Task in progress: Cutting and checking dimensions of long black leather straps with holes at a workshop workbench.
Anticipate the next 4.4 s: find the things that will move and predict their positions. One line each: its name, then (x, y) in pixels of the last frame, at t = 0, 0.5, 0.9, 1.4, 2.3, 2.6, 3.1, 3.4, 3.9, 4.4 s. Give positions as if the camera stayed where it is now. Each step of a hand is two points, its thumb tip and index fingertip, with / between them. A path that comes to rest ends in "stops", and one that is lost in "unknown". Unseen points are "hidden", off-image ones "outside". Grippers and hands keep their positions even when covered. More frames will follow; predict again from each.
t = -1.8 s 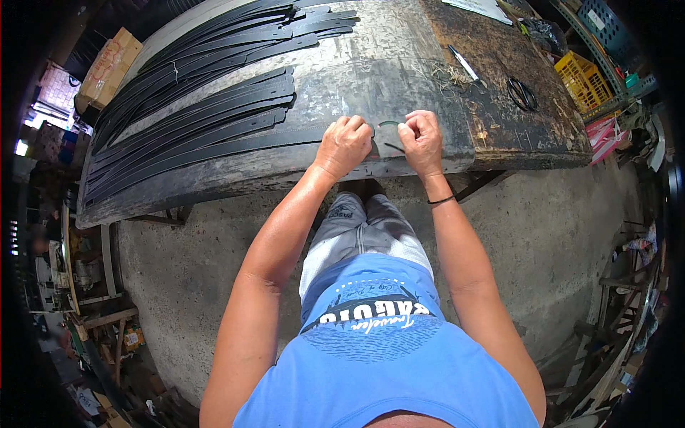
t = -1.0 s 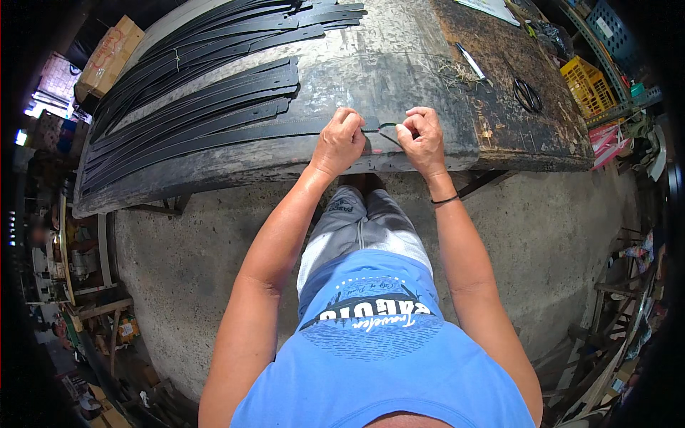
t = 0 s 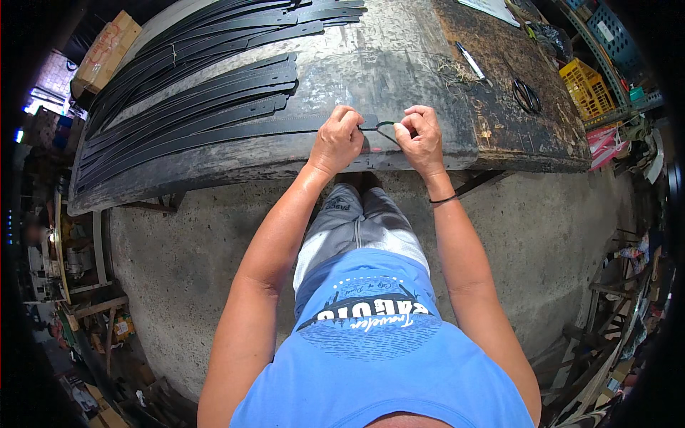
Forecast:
long black leather strap: (217, 136) (221, 134) (223, 134) (223, 133) (226, 132) (225, 131) (237, 131) (245, 127) (231, 131) (222, 112)
small curved green-tipped tool: (391, 128) (406, 114) (409, 110) (389, 113) (388, 113) (389, 111) (507, 116) (514, 143) stops
left hand: (354, 128)/(358, 122) (375, 157)/(373, 130) (379, 161)/(379, 126) (382, 160)/(373, 130) (382, 161)/(369, 132) (382, 160)/(368, 128) (377, 166)/(378, 125) (368, 193)/(377, 160) (349, 139)/(356, 117) (368, 129)/(374, 102)
right hand: (397, 127)/(403, 128) (408, 118)/(413, 121) (416, 113)/(419, 119) (397, 113)/(403, 115) (396, 115)/(401, 115) (398, 113)/(403, 115) (518, 122)/(513, 120) (518, 134)/(517, 139) (527, 105)/(525, 100) (531, 113)/(542, 96)

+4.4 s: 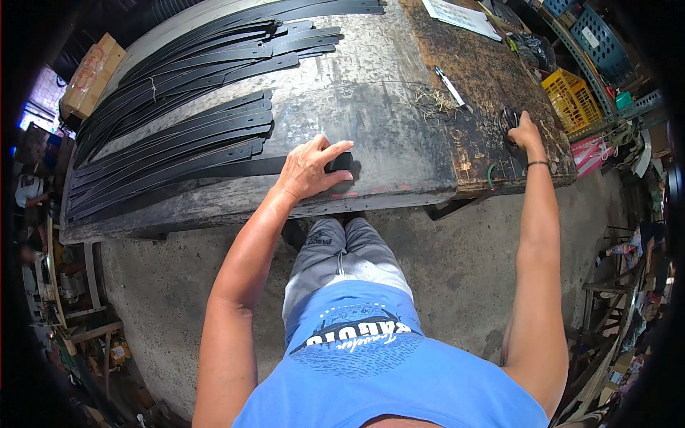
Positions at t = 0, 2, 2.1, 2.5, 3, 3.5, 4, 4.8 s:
long black leather strap: (198, 165) (166, 213) (165, 212) (163, 203) (191, 197) (144, 201) (155, 193) (140, 151)
large black scissors: (510, 121) (409, 234) (411, 233) (435, 232) (514, 135) (506, 126) (505, 132) (505, 132)
left hand: (343, 170)/(348, 143) (316, 179)/(314, 168) (314, 177)/(312, 166) (298, 155)/(291, 137) (366, 195)/(374, 173) (294, 208)/(275, 177) (307, 192)/(284, 166) (241, 105)/(231, 96)
right hand: (512, 132)/(522, 113) (392, 251)/(411, 210) (394, 250)/(413, 210) (414, 245)/(436, 204) (503, 137)/(519, 122) (506, 129)/(510, 113) (522, 139)/(524, 125) (543, 155)/(545, 150)

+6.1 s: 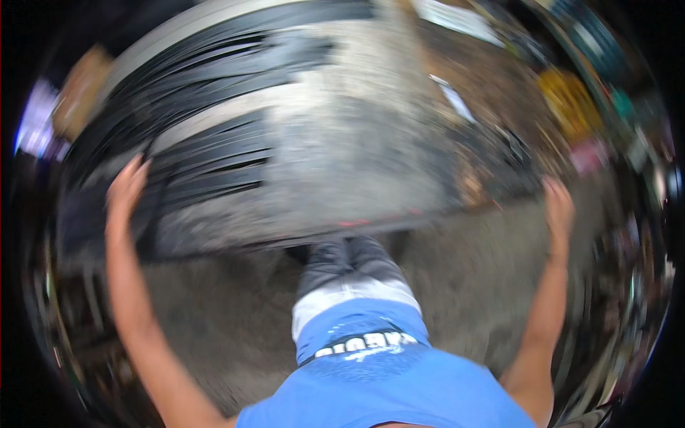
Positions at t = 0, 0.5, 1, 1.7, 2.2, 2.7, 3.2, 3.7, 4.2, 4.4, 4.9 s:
long black leather strap: (149, 152) (173, 265) (183, 259) (249, 251) (274, 248) (261, 263) (253, 255) (252, 255) (255, 254) (256, 257) (287, 244)
small curved green-tipped tool: hidden hidden (522, 186) hidden hidden (514, 233) (373, 200) (372, 205) (372, 206) (372, 208) (399, 185)
left hand: (144, 165)/(141, 154) (262, 229)/(263, 203) (315, 208)/(312, 191) (323, 203)/(323, 192) (357, 197)/(358, 183) (355, 190)/(354, 187) (340, 188)/(336, 186) (342, 189)/(338, 187) (343, 188)/(337, 188) (343, 190)/(338, 189) (362, 202)/(366, 193)
right hand: (550, 185)/(546, 180) (498, 185)/(492, 171) (530, 184)/(529, 180) (459, 295)/(458, 292) (464, 296)/(460, 298) (519, 237)/(520, 228) (381, 190)/(387, 191) (381, 196)/(387, 194) (381, 197)/(387, 197) (381, 199)/(388, 198) (410, 176)/(408, 181)

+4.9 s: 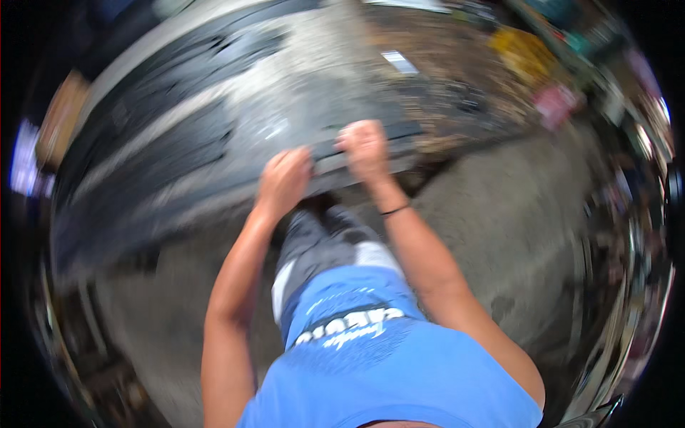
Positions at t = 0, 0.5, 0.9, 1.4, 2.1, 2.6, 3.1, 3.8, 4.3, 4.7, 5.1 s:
long black leather strap: (223, 186) (284, 187) stops
small curved green-tipped tool: (326, 136) (339, 112) (335, 111) (338, 109) (330, 105) (336, 104) (369, 110) (445, 262) hidden hidden hidden
left hand: (307, 167)/(307, 157) (284, 181)/(284, 175) (281, 181)/(280, 177) (284, 177)/(284, 172) (282, 172)/(278, 168) (287, 172)/(282, 167) (294, 178)/(297, 173) (377, 107)/(346, 73) (372, 76)/(344, 58) (299, 91)/(278, 77) (300, 73)/(272, 64)
right hand: (346, 132)/(346, 139) (349, 117)/(354, 126) (347, 117)/(351, 125) (347, 115)/(351, 123) (338, 109)/(341, 117) (342, 107)/(346, 116) (373, 124)/(371, 125) (450, 264)/(446, 267) (453, 287)/(451, 292) (451, 272)/(449, 276) (453, 277)/(452, 282)

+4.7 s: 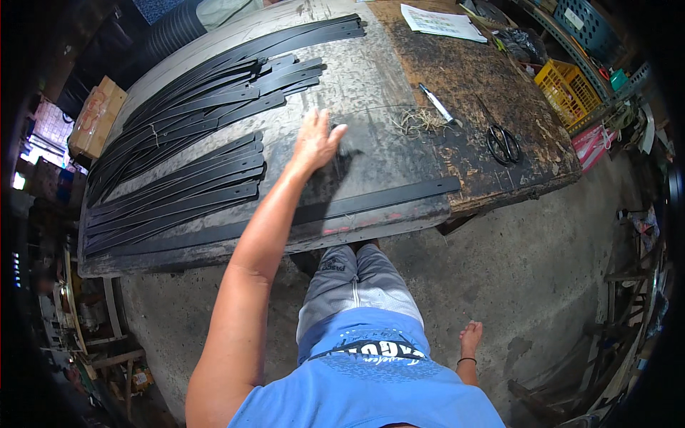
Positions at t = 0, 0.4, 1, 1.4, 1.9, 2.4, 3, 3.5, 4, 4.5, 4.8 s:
small curved green-tipped tool: hidden hidden hidden (472, 304) (465, 310) (479, 279) (502, 202) (363, 189) (349, 190) (348, 195) (346, 197)
left hand: (348, 129)/(327, 109) (350, 107)/(322, 92) (377, 120)/(369, 98) (335, 233)/(337, 211) (323, 217)/(322, 208) (319, 200)/(320, 191) (347, 202)/(338, 196) (333, 186)/(330, 188) (332, 188)/(328, 189) (327, 190)/(321, 193) (326, 190)/(321, 193)
right hand: (472, 321)/(470, 325) (473, 327)/(471, 331) (479, 319)/(477, 325) (475, 307)/(473, 307) (465, 310)/(464, 310) (477, 309)/(472, 312) (505, 212)/(505, 204) (369, 176)/(373, 182) (358, 190)/(365, 192) (357, 194)/(364, 195) (355, 196)/(362, 196)

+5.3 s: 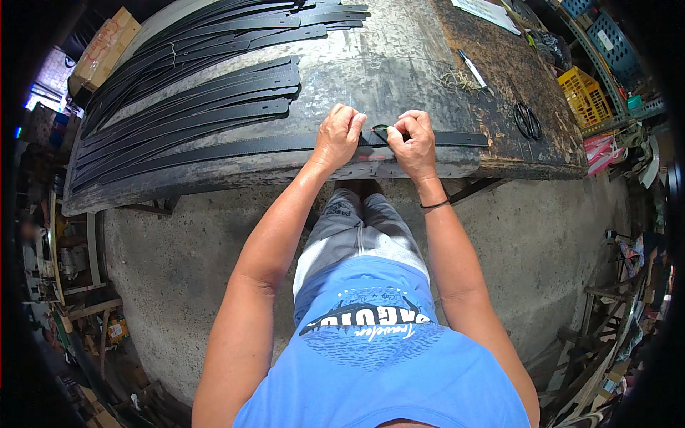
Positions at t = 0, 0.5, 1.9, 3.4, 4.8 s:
left hand: (363, 116)/(354, 122) (363, 116)/(354, 122) (395, 102)/(389, 103) (376, 126)/(372, 123) (370, 120)/(367, 117)
right hand: (391, 131)/(398, 131) (390, 130)/(398, 131) (481, 120)/(472, 123) (475, 112)/(468, 117) (476, 112)/(468, 117)

